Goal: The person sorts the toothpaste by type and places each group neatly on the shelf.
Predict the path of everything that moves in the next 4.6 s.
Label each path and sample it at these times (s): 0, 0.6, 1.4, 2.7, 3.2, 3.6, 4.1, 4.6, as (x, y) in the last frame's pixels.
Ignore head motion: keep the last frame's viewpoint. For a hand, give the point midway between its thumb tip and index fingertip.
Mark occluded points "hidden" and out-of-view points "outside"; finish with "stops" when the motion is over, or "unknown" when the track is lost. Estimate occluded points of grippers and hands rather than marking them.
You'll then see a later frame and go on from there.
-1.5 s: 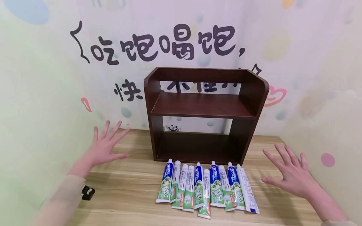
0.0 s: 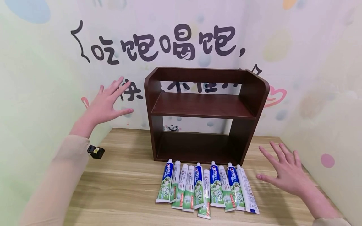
left hand: (131, 97) (137, 87) (145, 81) (152, 83) stops
right hand: (258, 162) (254, 163) (248, 167) (242, 173) (239, 176) (238, 180) (237, 185) (240, 185)

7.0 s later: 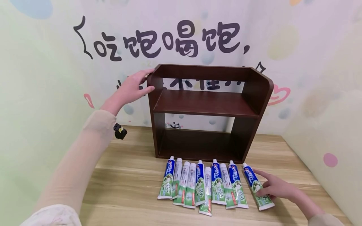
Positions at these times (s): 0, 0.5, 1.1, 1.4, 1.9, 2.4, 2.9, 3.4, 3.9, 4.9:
blue and green Crest toothpaste tube: (257, 186) (253, 185) (243, 172) (237, 164) (227, 153) (215, 148) (202, 136) (191, 119) (185, 97) (174, 79)
right hand: (255, 181) (255, 183) (244, 172) (240, 164) (230, 153) (218, 147) (206, 136) (195, 120) (188, 100) (176, 81)

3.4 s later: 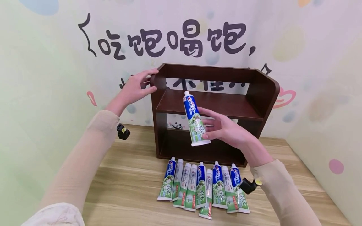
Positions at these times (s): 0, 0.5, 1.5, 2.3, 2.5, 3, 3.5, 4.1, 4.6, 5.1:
blue and green Crest toothpaste tube: (195, 119) (189, 98) (178, 79) (171, 88) (170, 88) (167, 90) (165, 95) (164, 98) stops
right hand: (199, 121) (192, 101) (181, 81) (173, 90) (173, 90) (170, 93) (168, 96) (167, 101) stops

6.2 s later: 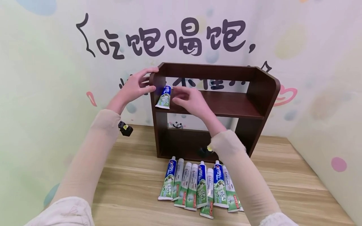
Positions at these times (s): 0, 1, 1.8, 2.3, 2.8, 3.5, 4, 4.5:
right hand: (172, 94) (213, 107) (231, 138) (236, 153) (239, 163) (240, 171) (240, 176) (238, 181)

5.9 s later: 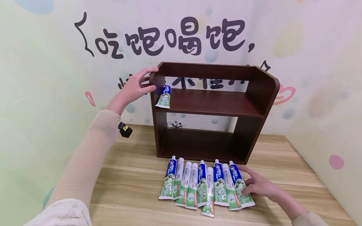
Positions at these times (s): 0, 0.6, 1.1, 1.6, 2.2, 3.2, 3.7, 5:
blue and green Crest toothpaste tube: (240, 185) (242, 185) (243, 175) (239, 163) (231, 151) (218, 128) (211, 115) (194, 84)
right hand: (239, 180) (241, 183) (244, 174) (241, 162) (233, 151) (220, 128) (213, 116) (196, 85)

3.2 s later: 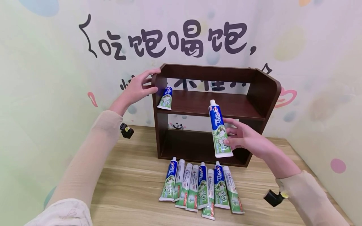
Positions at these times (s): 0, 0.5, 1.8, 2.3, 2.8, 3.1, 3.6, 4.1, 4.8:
blue and green Crest toothpaste tube: (219, 129) (212, 117) (196, 86) (193, 80) (194, 80) (193, 82) (192, 88) (191, 93) (192, 95)
right hand: (221, 129) (215, 117) (198, 87) (196, 82) (196, 82) (196, 84) (194, 89) (194, 93) (194, 95)

